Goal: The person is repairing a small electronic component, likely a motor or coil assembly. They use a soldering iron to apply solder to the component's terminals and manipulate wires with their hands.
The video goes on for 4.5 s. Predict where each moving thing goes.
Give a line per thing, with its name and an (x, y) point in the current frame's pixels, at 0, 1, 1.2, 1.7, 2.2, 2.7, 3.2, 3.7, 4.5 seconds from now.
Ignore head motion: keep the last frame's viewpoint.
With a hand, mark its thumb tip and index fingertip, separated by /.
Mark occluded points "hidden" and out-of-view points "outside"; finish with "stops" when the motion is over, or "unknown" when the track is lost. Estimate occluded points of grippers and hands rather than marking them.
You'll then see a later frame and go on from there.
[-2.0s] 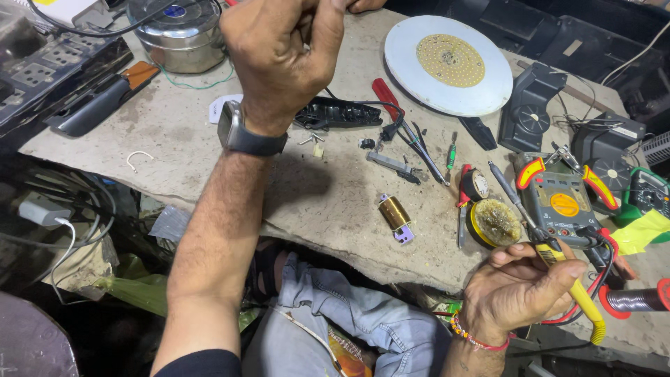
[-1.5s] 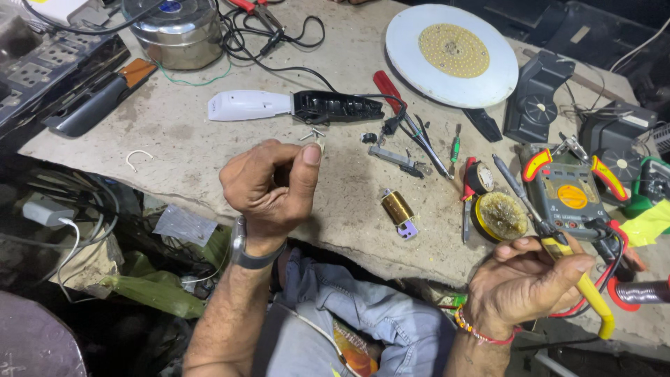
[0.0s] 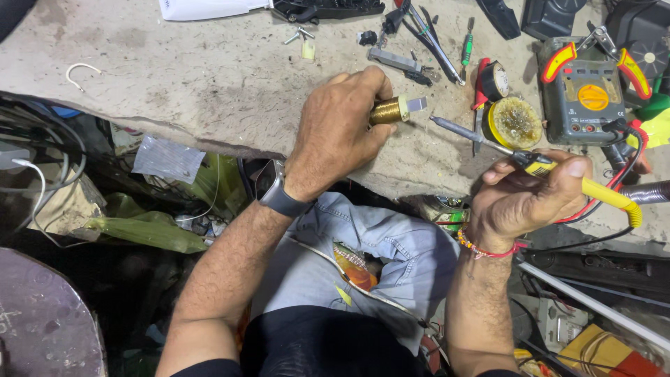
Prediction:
yellow soldering iron: (534, 163) (520, 157) (518, 156) (518, 155) (516, 155) (516, 156) (516, 156) (518, 156) (516, 161)
right hand: (594, 171)/(548, 161) (553, 159)/(531, 155) (551, 158)/(530, 155) (550, 157)/(528, 155) (549, 159)/(528, 156) (549, 159)/(529, 155) (549, 159)/(529, 155) (553, 160)/(530, 154) (547, 164)/(534, 158)

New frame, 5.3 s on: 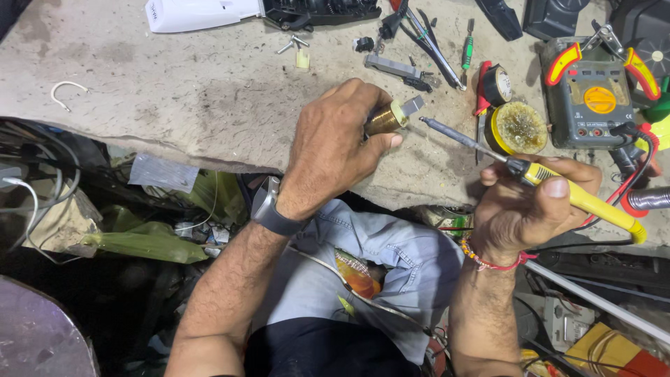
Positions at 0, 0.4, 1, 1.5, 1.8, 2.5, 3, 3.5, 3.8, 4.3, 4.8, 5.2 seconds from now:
yellow soldering iron: (534, 173) (533, 180) (532, 185) (528, 185) (536, 183) (544, 178) (560, 178) (541, 175) (535, 171) (533, 171) (542, 191) (543, 194)
copper wire coil with metal core: (384, 119) (379, 123) (383, 123) (383, 125) (385, 123) (392, 126) (400, 124) (401, 127) (400, 129) (401, 127) (408, 128) (410, 127)
left hand: (401, 143)/(383, 107) (405, 149)/(377, 109) (406, 150)/(379, 111) (403, 152)/(379, 108) (405, 151)/(382, 106) (403, 135)/(387, 118) (407, 137)/(392, 120) (410, 143)/(393, 121) (409, 152)/(391, 124) (411, 145)/(395, 122) (408, 140)/(401, 115) (410, 144)/(410, 105)
right hand: (564, 179)/(552, 170) (562, 185)/(555, 170) (554, 192)/(554, 175) (560, 193)/(557, 173) (568, 193)/(564, 174) (579, 187)/(565, 173) (596, 187)/(569, 184) (575, 179)/(555, 183) (570, 176)/(553, 181) (567, 176)/(552, 183) (578, 197)/(553, 203) (575, 201)/(550, 203)

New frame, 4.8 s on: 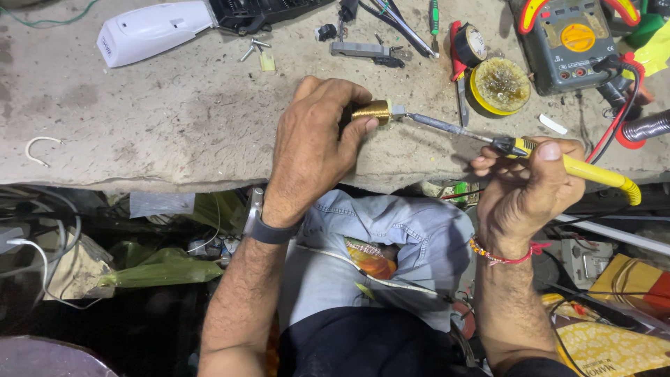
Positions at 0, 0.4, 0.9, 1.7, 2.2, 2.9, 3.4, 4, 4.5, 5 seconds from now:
yellow soldering iron: (519, 148) (521, 150) (501, 155) (588, 173) outside (626, 197) stops
left hand: (375, 125)/(363, 101) (378, 128)/(369, 89) (378, 133)/(364, 96) (378, 129)/(367, 90) (378, 131)/(365, 90) (373, 140)/(367, 88) (379, 141)/(367, 80) (381, 142)/(367, 79) stops
right hand: (556, 146)/(535, 156) (554, 151)/(532, 157) (529, 157)/(514, 159) (616, 193)/(593, 176) outside (603, 210)/(585, 213) (425, 123)/(463, 93) (405, 124)/(439, 96) (405, 124)/(442, 95) (404, 127)/(425, 102)

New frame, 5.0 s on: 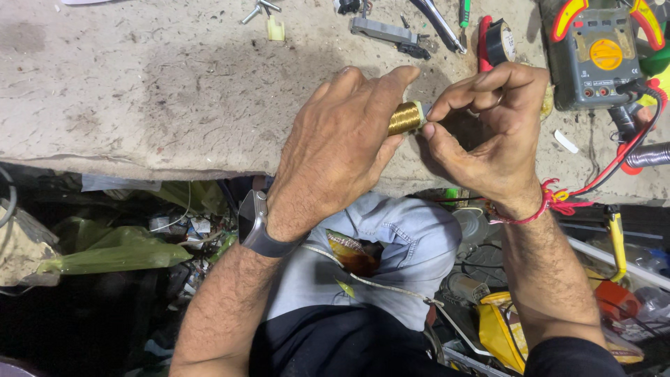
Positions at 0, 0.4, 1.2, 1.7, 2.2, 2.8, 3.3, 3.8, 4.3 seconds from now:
copper wire coil with metal core: (403, 117) (403, 118) (402, 120) (404, 121) (403, 117) (415, 116) stops
left hand: (399, 139)/(411, 67) (401, 141)/(411, 66) (399, 143)/(409, 62) (401, 148)/(409, 59) (402, 146)/(408, 56) (406, 139)/(422, 65) (405, 132)/(426, 64) (408, 148)/(416, 73) (401, 145)/(415, 78)
right hand: (424, 124)/(458, 100) (426, 119)/(464, 105) (423, 118)/(478, 111) (426, 125)/(485, 111) (440, 116)/(502, 99) (432, 117)/(491, 97) (435, 120)/(485, 101) (423, 125)/(485, 115) (417, 126)/(475, 122)

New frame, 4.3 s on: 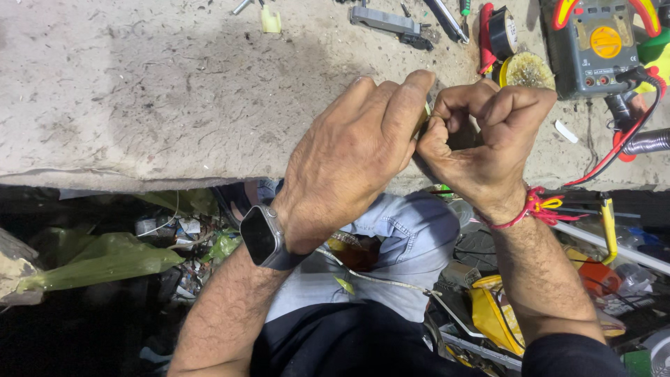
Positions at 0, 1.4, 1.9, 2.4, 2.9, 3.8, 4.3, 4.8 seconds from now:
copper wire coil with metal core: (423, 118) (410, 123) (415, 121) (410, 110) (417, 115) (422, 130) stops
left hand: (408, 143)/(425, 72) (449, 171)/(418, 50) (428, 145)/(402, 105) (433, 151)/(429, 70) (435, 154)/(422, 88) (420, 153)/(425, 108) (419, 149)/(425, 112) (422, 146)/(421, 113)
right hand: (421, 121)/(484, 117) (444, 115)/(492, 94) (431, 129)/(479, 99) (442, 127)/(504, 107) (443, 131)/(505, 120) (442, 135)/(505, 135) (437, 140)/(503, 151) (448, 137)/(513, 139)

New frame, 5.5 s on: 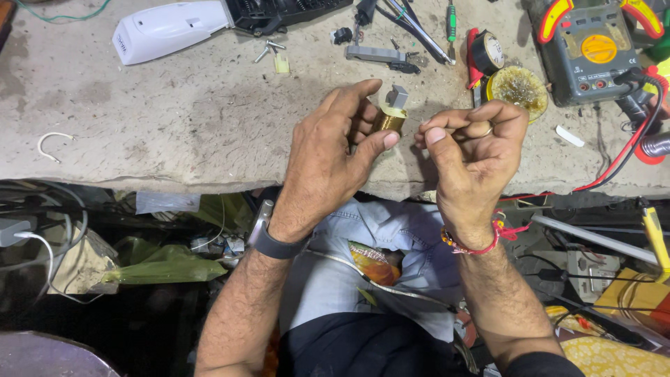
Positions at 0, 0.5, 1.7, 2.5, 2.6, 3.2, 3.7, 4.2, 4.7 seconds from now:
black electrical tape roll: (487, 52) (487, 52) (487, 52) (487, 52) (487, 52) (489, 54) (488, 22) (452, 51) (407, 89)
red-handled knife: (475, 80) (475, 80) (475, 80) (475, 80) (475, 80) (475, 80) (472, 62) (529, 57) (474, 59)
left hand: (396, 140)/(378, 83) (395, 133)/(372, 76) (387, 116)/(373, 82) (388, 119)/(386, 98) (396, 124)/(384, 99) (393, 135)/(381, 82) (389, 142)/(372, 79) stops
right hand: (434, 131)/(475, 122) (432, 115)/(471, 97) (417, 113)/(457, 92) (433, 112)/(470, 88) (434, 111)/(471, 88) (509, 53)/(513, 46) (465, 77)/(495, 65) (533, 30)/(537, 29) (476, 64)/(472, 54)

